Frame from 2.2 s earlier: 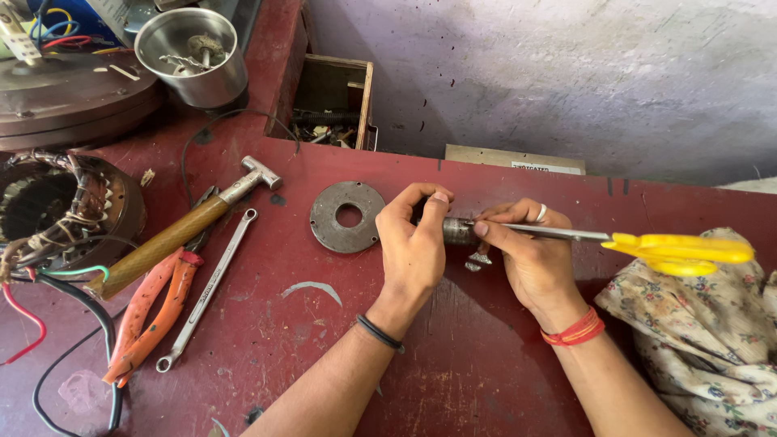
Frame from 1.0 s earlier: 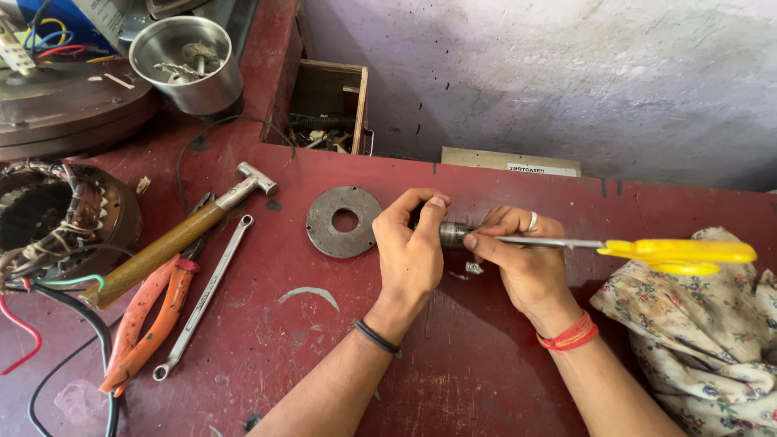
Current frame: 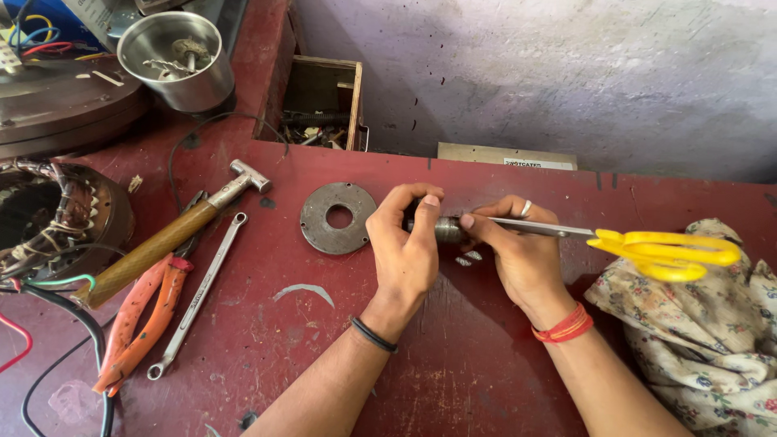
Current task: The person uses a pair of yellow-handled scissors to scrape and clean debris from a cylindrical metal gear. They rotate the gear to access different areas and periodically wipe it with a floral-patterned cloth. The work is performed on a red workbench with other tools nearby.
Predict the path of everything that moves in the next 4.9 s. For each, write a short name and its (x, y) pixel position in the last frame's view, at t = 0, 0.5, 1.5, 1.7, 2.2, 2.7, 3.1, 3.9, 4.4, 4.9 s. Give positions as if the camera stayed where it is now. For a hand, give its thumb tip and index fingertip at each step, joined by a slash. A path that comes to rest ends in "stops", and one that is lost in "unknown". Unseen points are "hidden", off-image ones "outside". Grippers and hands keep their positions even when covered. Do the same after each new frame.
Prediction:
yellow-handled scissors: (596, 237) (601, 235) (591, 258) (582, 268) (591, 253) (592, 252) (593, 247) (591, 258) (593, 253) (593, 249)
left hand: (429, 197)/(436, 195) (442, 198)/(432, 151) (423, 186)/(427, 183) (429, 185)/(435, 180) (432, 189)/(431, 179) (425, 181)/(432, 184) (426, 183)/(432, 186) (427, 186)/(434, 187) stops
right hand: (469, 222)/(476, 219) (478, 210)/(484, 209) (456, 234)/(461, 228) (458, 231)/(462, 222) (457, 228)/(461, 224) (459, 230)/(461, 224) (460, 231)/(462, 226) (462, 229)/(467, 228) stops

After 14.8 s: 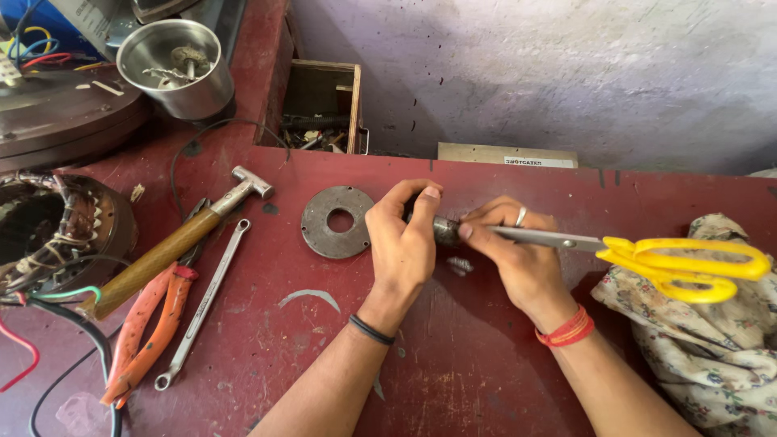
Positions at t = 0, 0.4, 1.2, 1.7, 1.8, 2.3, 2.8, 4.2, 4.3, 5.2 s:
yellow-handled scissors: (603, 246) (605, 240) (604, 240) (607, 240) (606, 240) (606, 238) (607, 242) (660, 253) (658, 271) outside
floral-patterned cloth: (701, 323) (701, 323) (701, 323) (701, 323) (701, 323) (701, 323) (701, 323) (701, 323) (701, 323) (643, 312)
left hand: (430, 191)/(436, 193) (429, 189)/(436, 192) (425, 188)/(433, 190) (424, 185)/(433, 189) (425, 186)/(434, 190) (425, 189)/(434, 192) (424, 188)/(433, 191) (415, 181)/(430, 188) (419, 181)/(432, 186) (426, 186)/(440, 192)
right hand: (465, 231)/(466, 233) (467, 231)/(465, 234) (466, 230)/(466, 232) (468, 230)/(468, 234) (471, 226)/(470, 227) (471, 229)/(471, 227) (471, 230)/(471, 230) (512, 240)/(522, 222) (525, 278)/(526, 271) (478, 245)/(472, 234)

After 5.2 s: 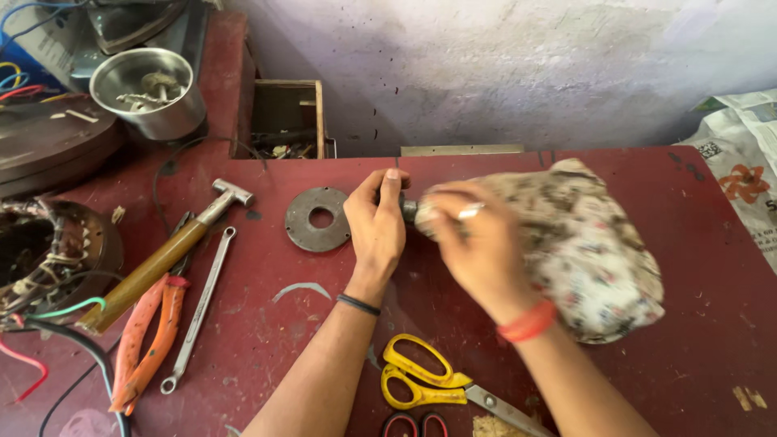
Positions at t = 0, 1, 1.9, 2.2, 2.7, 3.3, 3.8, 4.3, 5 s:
floral-patterned cloth: (571, 246) (551, 226) (548, 225) (546, 222) (560, 233) (573, 214) (542, 221) (533, 218) (543, 216)
left hand: (392, 172)/(405, 177) (400, 178)/(413, 181) (407, 185)/(419, 187) (398, 177)/(411, 180) (375, 171)/(406, 173) (371, 174)/(398, 166) (380, 179)/(394, 172) (375, 179)/(386, 172) (374, 180)/(395, 169)
right hand: (440, 212)/(434, 203) (422, 189)/(427, 200) (423, 192)/(430, 207) (421, 209)/(424, 217) (543, 214)/(550, 202) (471, 205)/(476, 199) (421, 230)/(419, 219) (434, 211)/(431, 203) (446, 202)/(443, 190)

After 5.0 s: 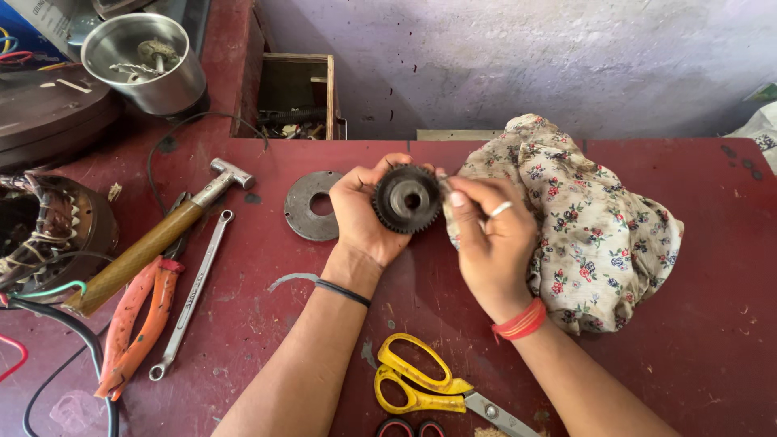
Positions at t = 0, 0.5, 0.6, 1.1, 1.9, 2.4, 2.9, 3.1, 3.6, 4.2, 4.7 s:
yellow-handled scissors: (466, 398) (466, 398) (466, 398) (452, 393) (485, 300) (548, 168) (574, 183) (562, 193) (570, 231) (568, 226) (576, 229)
cylindrical metal gear: (408, 199) (402, 197) (404, 192) (419, 183) (425, 184) (427, 191) (425, 191) (430, 200) (417, 193) (424, 196) (431, 199)
floral-patterned cloth: (571, 222) (569, 221) (575, 215) (596, 219) stops
left hand: (380, 167)/(403, 157) (373, 174)/(391, 159) (377, 169)/(390, 151) (408, 196)/(403, 145) (415, 169)/(416, 167) (416, 165)/(421, 151) (428, 164)/(419, 146) (431, 172)/(427, 158) (417, 167)/(420, 152) (426, 168)/(427, 155) (430, 172)/(431, 158)
right hand: (458, 196)/(454, 182) (442, 272)/(437, 271) (525, 271)/(526, 274) (459, 412)/(465, 362) (495, 308)/(488, 291) (545, 161)/(512, 169) (506, 188)/(517, 173) (493, 190)/(490, 179) (466, 206)/(491, 194) (468, 198)/(467, 194) (470, 200)/(467, 188)

